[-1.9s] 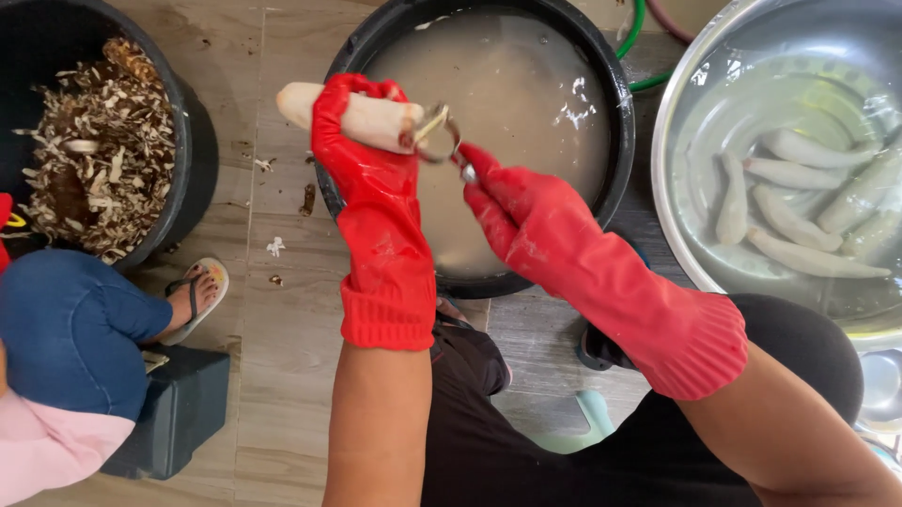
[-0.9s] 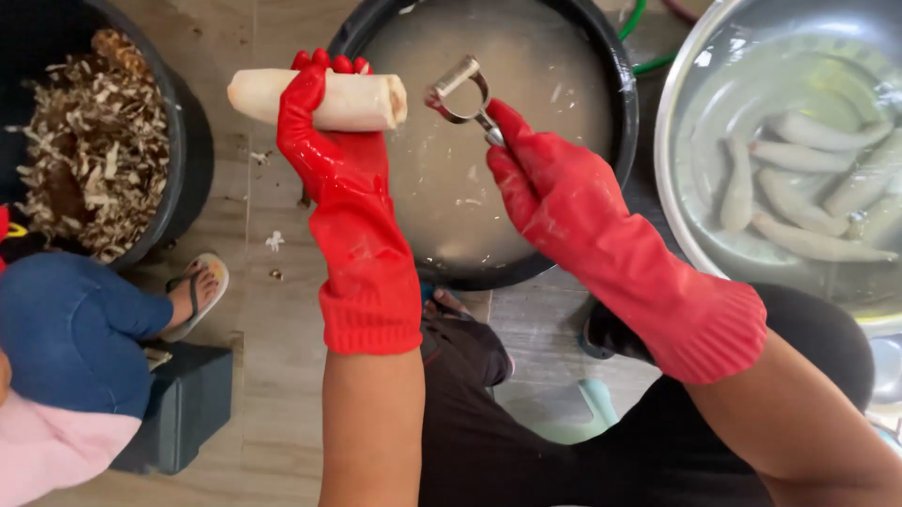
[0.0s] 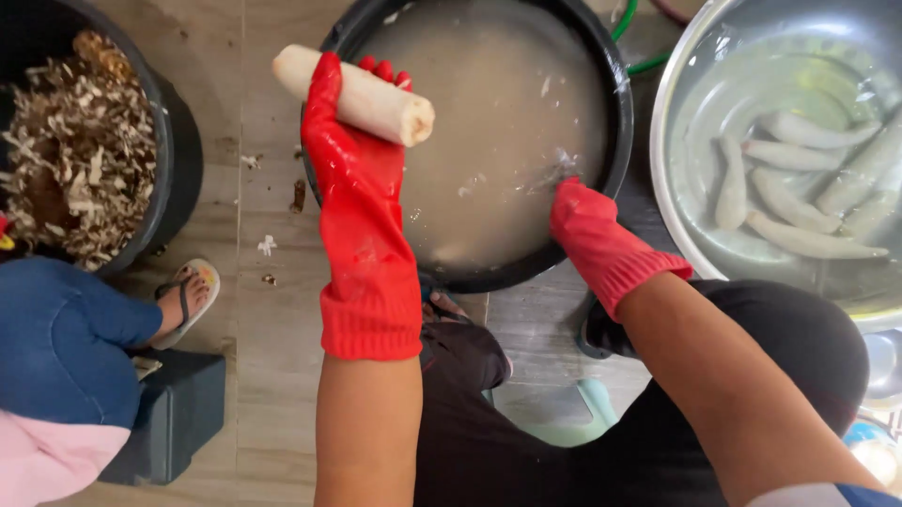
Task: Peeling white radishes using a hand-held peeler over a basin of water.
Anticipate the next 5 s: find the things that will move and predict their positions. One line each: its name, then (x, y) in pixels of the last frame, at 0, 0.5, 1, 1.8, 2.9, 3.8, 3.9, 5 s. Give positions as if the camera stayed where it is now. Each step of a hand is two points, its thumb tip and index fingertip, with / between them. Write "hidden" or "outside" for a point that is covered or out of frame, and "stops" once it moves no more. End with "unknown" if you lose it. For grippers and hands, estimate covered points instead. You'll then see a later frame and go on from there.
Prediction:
peeled white radish: (354, 96) (356, 110) (324, 89) (342, 101) (355, 98) (369, 99) (376, 98) (337, 100)
metal Y-shaped peeler: (552, 175) (495, 121) (482, 159) (467, 116) (491, 126) (470, 117) (462, 121) (482, 113)
left hand: (334, 76)/(345, 69) (348, 77)/(359, 79) (327, 59)/(330, 51) (335, 78)/(336, 62) (346, 65)/(351, 67) (352, 66)/(366, 65) (358, 65)/(375, 66) (308, 70)/(323, 77)
right hand: (557, 229)/(563, 213) (529, 164)/(518, 144) (523, 196)/(530, 191) (512, 176)/(499, 121) (535, 172)/(519, 118) (520, 173)/(500, 103) (485, 113)/(534, 191) (525, 152)/(493, 143)

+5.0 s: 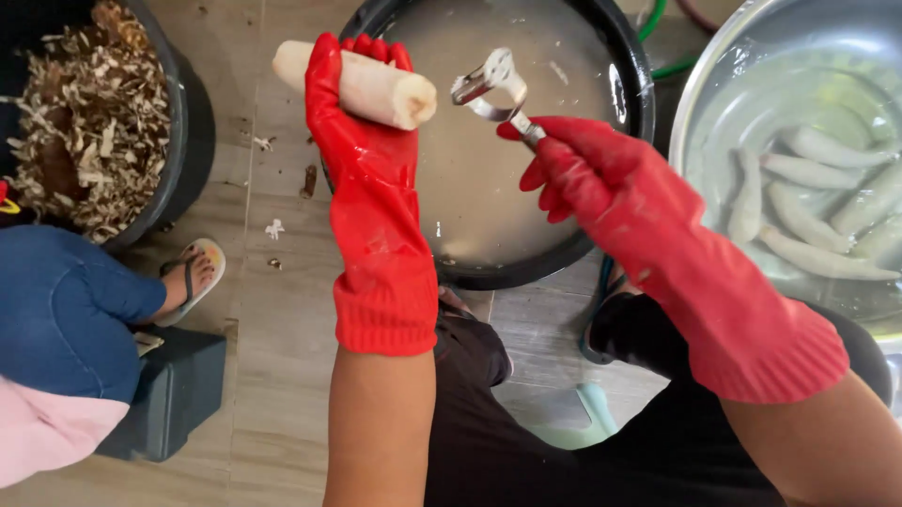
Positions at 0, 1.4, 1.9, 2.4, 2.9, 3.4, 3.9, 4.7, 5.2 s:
peeled white radish: (355, 83) (360, 84) (390, 81) (397, 76) (378, 95) (375, 103) (372, 92) (374, 91) (381, 90)
metal Y-shaped peeler: (506, 104) (476, 153) (484, 115) (498, 98) (481, 105) (467, 114) (488, 94) (471, 116) (446, 145)
left hand: (328, 49)/(343, 58) (328, 47)/(339, 61) (372, 51)/(386, 48) (394, 66)/(369, 27) (342, 55)/(361, 58) (340, 74)/(354, 82) (325, 64)/(337, 75) (317, 61)/(342, 66) (326, 62)/(349, 59)
right hand: (549, 148)/(514, 137) (507, 194)/(499, 161) (508, 169)/(497, 131) (519, 154)/(506, 121) (509, 158)/(487, 131) (487, 169)/(467, 142) (507, 150)/(484, 125) (493, 168)/(466, 148) (475, 189)/(452, 166)

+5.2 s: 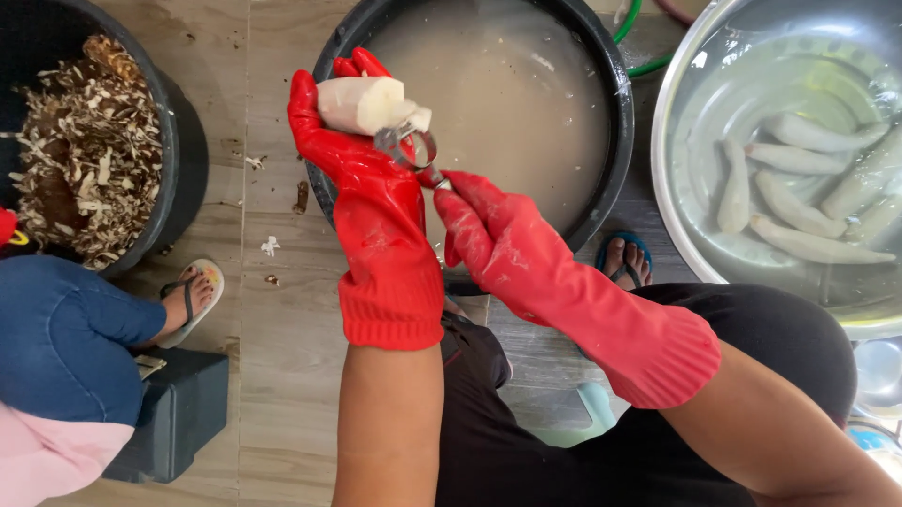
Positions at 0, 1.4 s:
peeled white radish: (358, 106) (377, 92)
metal Y-shaped peeler: (419, 156) (464, 167)
left hand: (301, 82)/(325, 77) (371, 54)/(357, 39)
right hand: (449, 198)/(428, 176) (489, 200)/(479, 201)

